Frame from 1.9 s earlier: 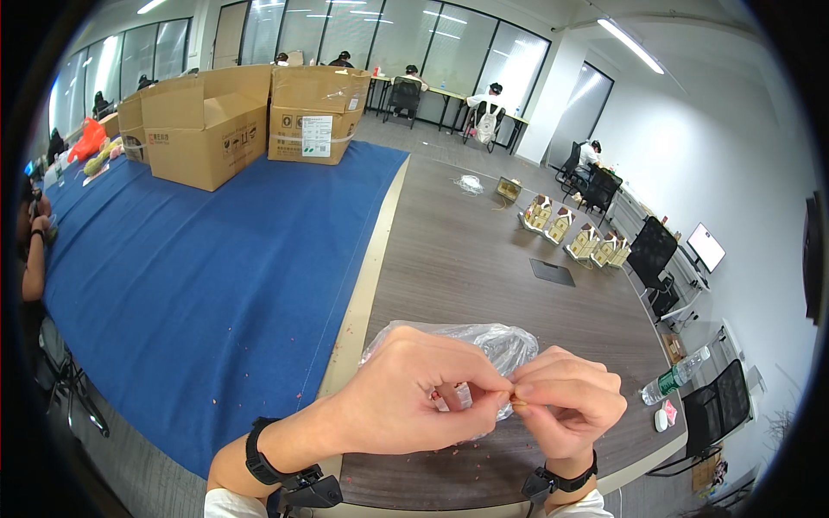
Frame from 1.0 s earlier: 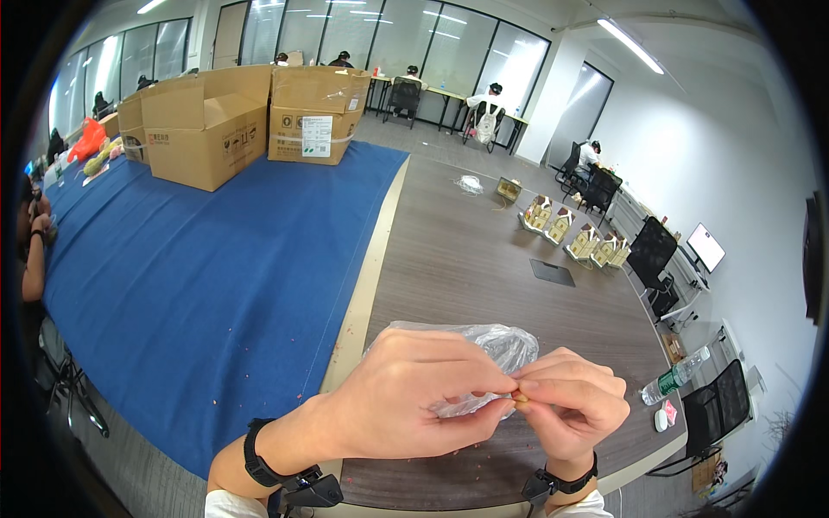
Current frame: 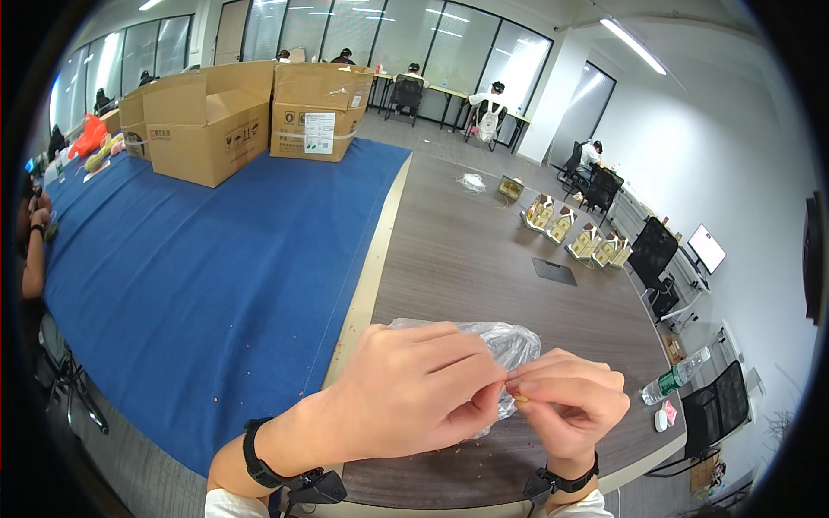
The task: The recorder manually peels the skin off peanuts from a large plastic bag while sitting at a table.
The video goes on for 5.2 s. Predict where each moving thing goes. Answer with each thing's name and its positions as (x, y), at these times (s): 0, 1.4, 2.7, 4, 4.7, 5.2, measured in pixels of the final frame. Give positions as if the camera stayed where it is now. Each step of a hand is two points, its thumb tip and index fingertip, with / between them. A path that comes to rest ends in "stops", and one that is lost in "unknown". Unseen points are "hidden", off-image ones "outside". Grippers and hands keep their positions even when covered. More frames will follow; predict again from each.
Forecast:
left hand: (477, 377)/(493, 371) (489, 403)/(507, 395) (466, 359)/(477, 356) (467, 384)/(475, 333) (474, 408)/(489, 337) (488, 500)/(509, 422)
right hand: (515, 391)/(523, 383) (514, 401)/(524, 386) (504, 376)/(492, 365) (577, 380)/(488, 344) (517, 402)/(449, 354) (488, 374)/(411, 340)

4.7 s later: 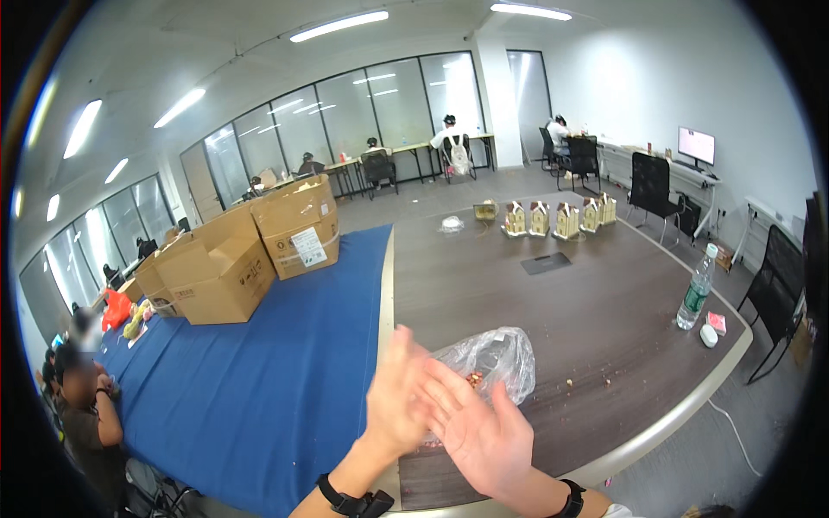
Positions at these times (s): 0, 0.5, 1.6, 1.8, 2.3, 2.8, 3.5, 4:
left hand: (452, 400)/(442, 347) (481, 467)/(477, 401) (440, 470)/(454, 407) (484, 461)/(484, 419) (467, 468)/(473, 476) (477, 470)/(480, 480) (480, 467)/(486, 474) (482, 467)/(485, 475)
right hand: (474, 384)/(424, 369) (453, 373)/(398, 369) (430, 430)/(410, 404) (468, 391)/(417, 395) (593, 341)/(532, 387) (569, 364)/(508, 398) stops

